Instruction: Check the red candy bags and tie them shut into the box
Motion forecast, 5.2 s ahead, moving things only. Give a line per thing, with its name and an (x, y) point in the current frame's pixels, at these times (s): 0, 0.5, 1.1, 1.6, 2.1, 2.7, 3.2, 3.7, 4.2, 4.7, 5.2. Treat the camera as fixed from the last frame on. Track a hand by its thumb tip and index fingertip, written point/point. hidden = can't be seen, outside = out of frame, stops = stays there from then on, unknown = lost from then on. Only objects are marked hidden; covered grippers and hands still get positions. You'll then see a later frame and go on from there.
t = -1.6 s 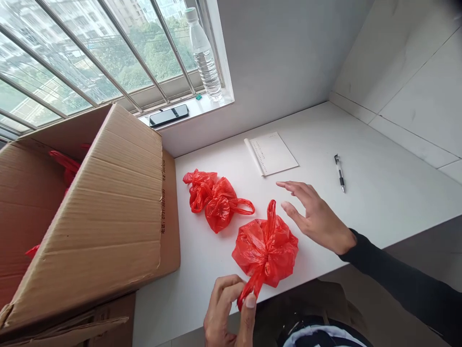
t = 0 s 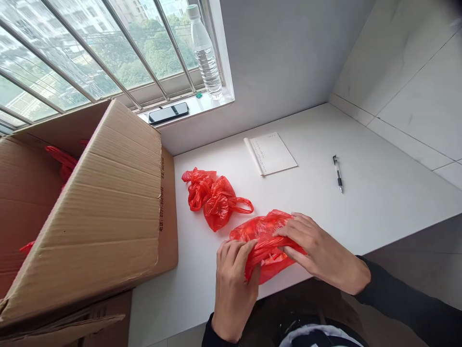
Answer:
red plastic candy bag: (267, 246) (266, 244) (274, 240) (272, 235) (271, 234) (278, 237) (272, 241) (275, 250) (275, 250) (268, 244) (268, 246)
left hand: (256, 262)/(257, 244) (232, 250)/(228, 241) (203, 234)/(224, 242) (224, 227)/(242, 237) (203, 224)/(225, 224) (218, 230)/(236, 236) (289, 264)/(271, 224) (265, 238)/(274, 237) (264, 223)/(280, 233) (260, 228)/(274, 235) (264, 249)/(264, 244)
right hand: (284, 246)/(274, 237) (306, 229)/(297, 218) (336, 217)/(334, 229) (325, 209)/(315, 223) unknown

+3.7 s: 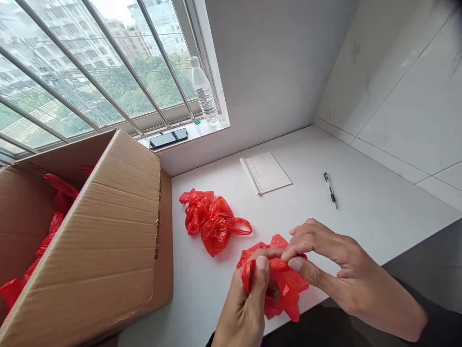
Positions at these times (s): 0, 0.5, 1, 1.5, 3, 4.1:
red plastic candy bag: (278, 278) (278, 277) (271, 271) (271, 273) (271, 268) (271, 269)
left hand: (267, 264)/(276, 263) (265, 247)/(282, 257) (262, 254)/(276, 260) (267, 276)/(266, 270) (255, 272)/(259, 270) (265, 288)/(273, 265)
right hand: (294, 266)/(286, 268) (290, 281)/(294, 282) (288, 315)/(290, 306) (274, 280)/(258, 254) (276, 246)/(279, 255) (280, 284)/(272, 272)

